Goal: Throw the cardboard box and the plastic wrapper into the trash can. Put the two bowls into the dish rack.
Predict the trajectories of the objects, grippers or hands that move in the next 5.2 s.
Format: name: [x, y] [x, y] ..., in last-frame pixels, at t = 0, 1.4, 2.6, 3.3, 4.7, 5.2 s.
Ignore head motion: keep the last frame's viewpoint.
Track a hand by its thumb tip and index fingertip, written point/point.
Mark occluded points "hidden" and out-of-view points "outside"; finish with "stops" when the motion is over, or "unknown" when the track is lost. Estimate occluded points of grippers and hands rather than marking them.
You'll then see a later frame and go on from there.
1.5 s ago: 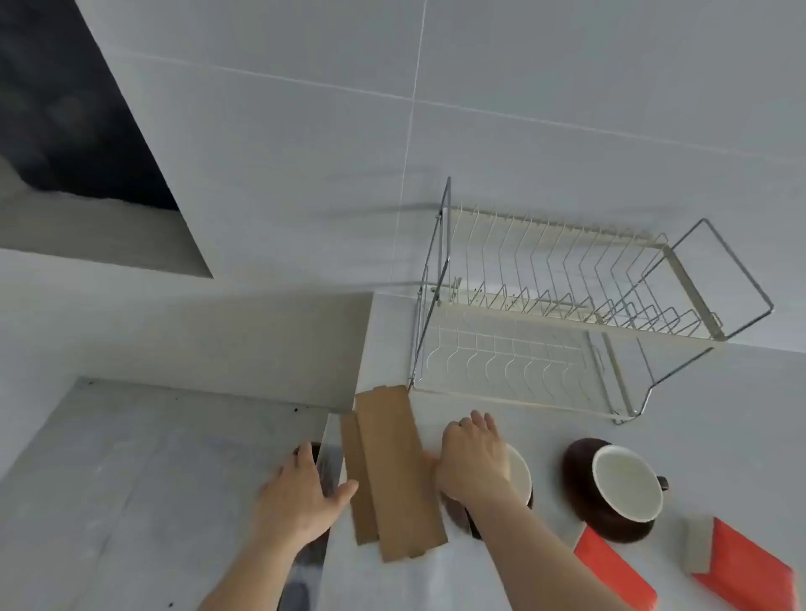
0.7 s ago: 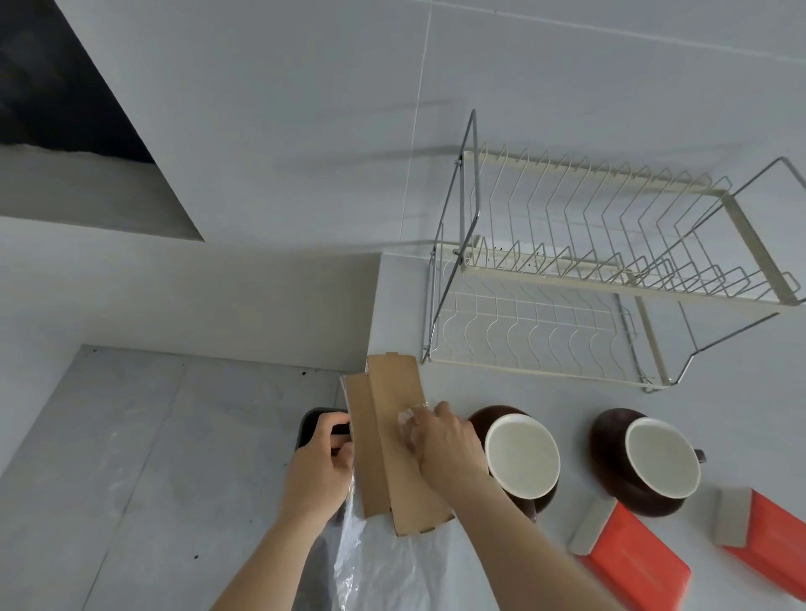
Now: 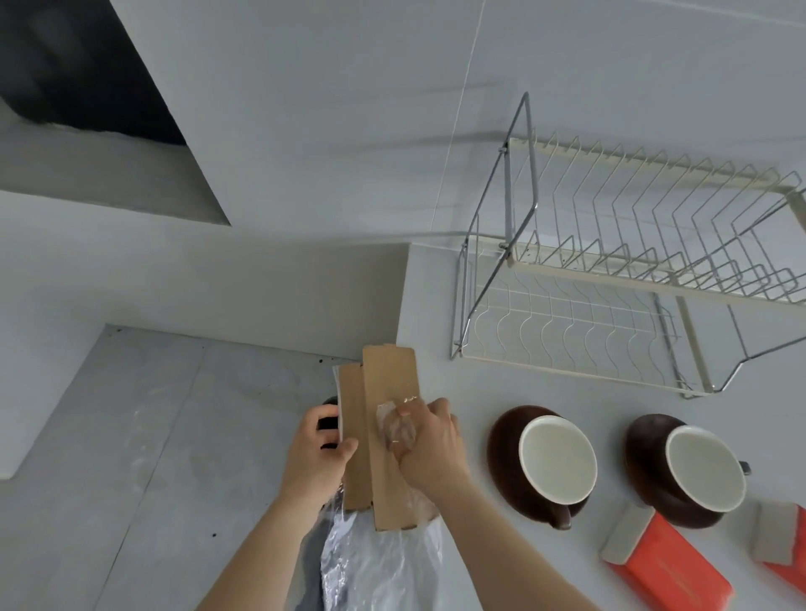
flattened cardboard with clear plastic wrapper: [382, 440] [329, 468] [345, 456] [345, 456] hidden hidden
left hand: [356, 441]/[346, 415] [296, 452]/[291, 434] [305, 436]/[306, 415] [296, 378]/[300, 339] [544, 457]/[501, 409] [537, 459]/[506, 445]
right hand: [402, 444]/[400, 405] [319, 455]/[326, 432] [332, 440]/[344, 425] [334, 395]/[350, 371] [592, 469]/[603, 454] [589, 470]/[590, 472]

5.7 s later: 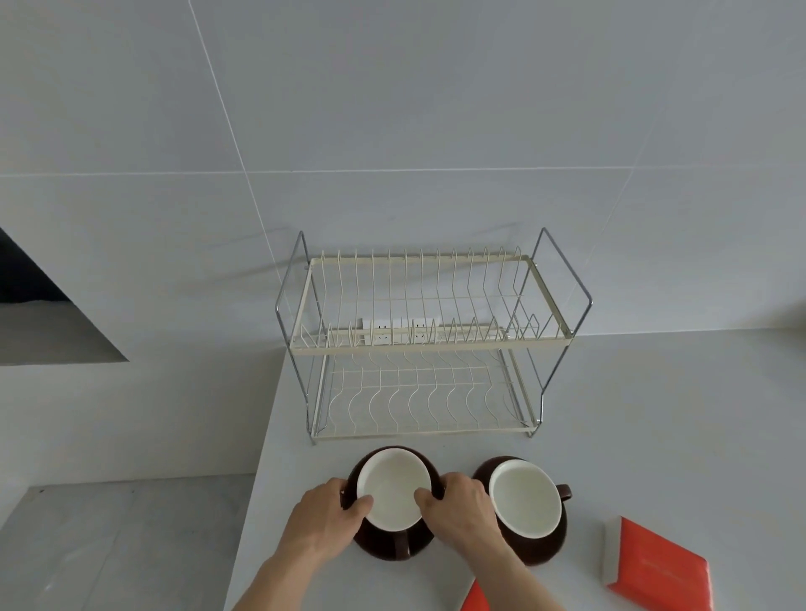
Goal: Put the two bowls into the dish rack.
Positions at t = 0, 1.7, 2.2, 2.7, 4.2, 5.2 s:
brown and white cup with saucer: [393, 499] [375, 353] stops
left hand: [372, 495]/[359, 491] [353, 344]/[341, 356] unknown
right hand: [421, 493]/[433, 503] [390, 338]/[400, 362] [391, 340]/[403, 363] [398, 342]/[410, 352] [532, 484]/[551, 448] [554, 502]/[555, 504]

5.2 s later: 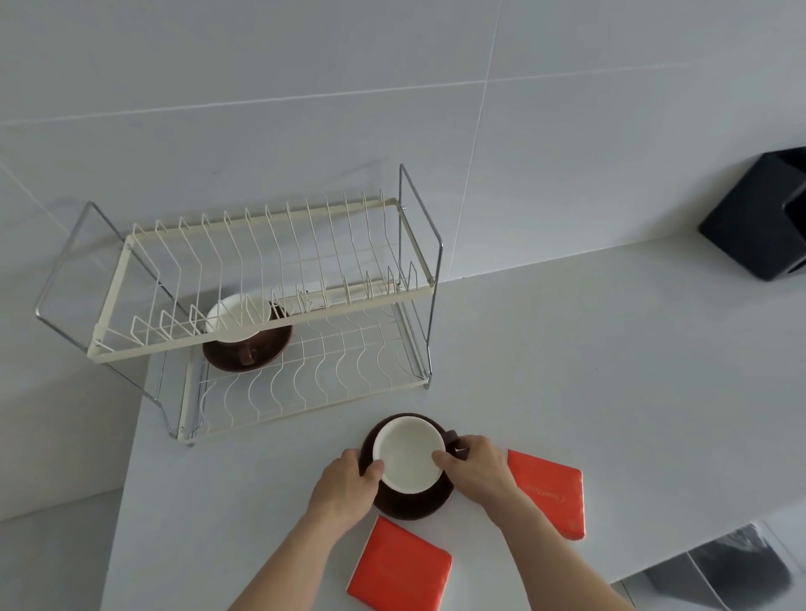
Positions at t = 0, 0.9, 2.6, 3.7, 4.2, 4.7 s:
brown and white cup with saucer: [408, 464] [337, 368] [346, 312] stops
left hand: [379, 459]/[368, 458] [303, 365]/[304, 375] unknown
right hand: [437, 455]/[441, 455] [364, 356]/[367, 354] [361, 297]/[375, 301] [354, 281]/[369, 267] [356, 305]/[366, 279] [356, 353]/[366, 307]

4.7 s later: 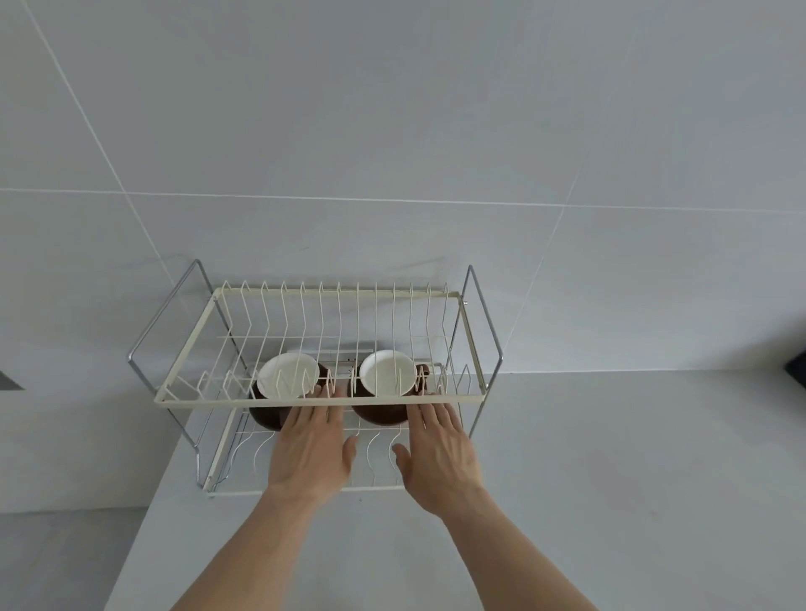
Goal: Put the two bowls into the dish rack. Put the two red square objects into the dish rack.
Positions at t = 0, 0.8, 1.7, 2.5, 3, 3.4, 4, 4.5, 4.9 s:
red square packet: hidden outside outside outside [403, 551] [450, 423] [344, 276] [275, 303] [285, 326]
red square packet: outside outside outside outside [545, 548] [563, 402] [501, 276] [405, 305] [404, 340]
left hand: [355, 439]/[336, 385] [322, 586]/[306, 514] outside outside/[449, 600] outside/[422, 497] [489, 486]/[467, 366] [377, 322]/[353, 224] [293, 334]/[281, 257] [297, 356]/[293, 283]
right hand: [394, 443]/[412, 395] [403, 609]/[435, 543] outside outside/[589, 598] outside/[572, 513] [576, 456]/[608, 360] [510, 313]/[526, 219] [392, 330]/[398, 254] [389, 359]/[390, 290]

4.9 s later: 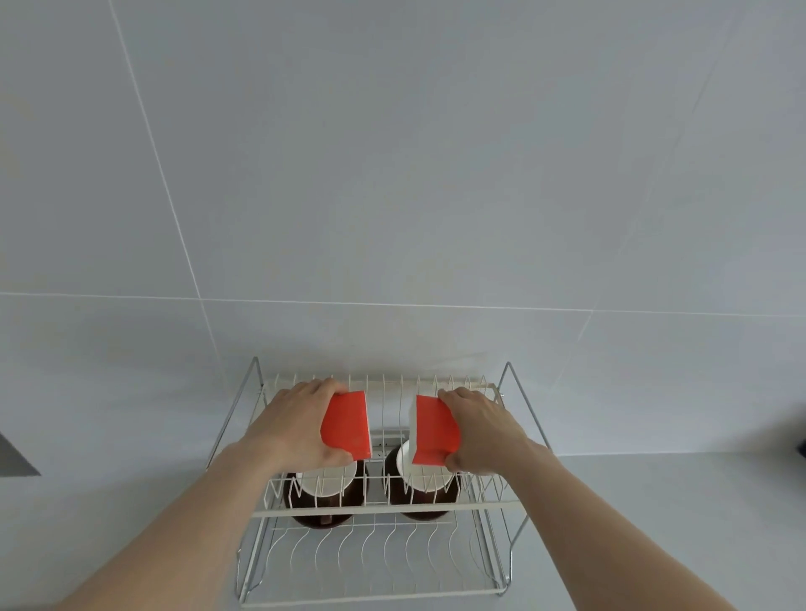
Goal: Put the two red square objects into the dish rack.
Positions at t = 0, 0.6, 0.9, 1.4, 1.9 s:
red square packet: [340, 425] [342, 442] [342, 436] stops
left hand: [359, 461]/[351, 384] [359, 475]/[352, 404] [358, 469]/[353, 395] stops
right hand: [443, 462]/[439, 389] [437, 460]/[424, 401] [439, 458]/[425, 398] [436, 457]/[424, 397] [422, 451]/[431, 389]

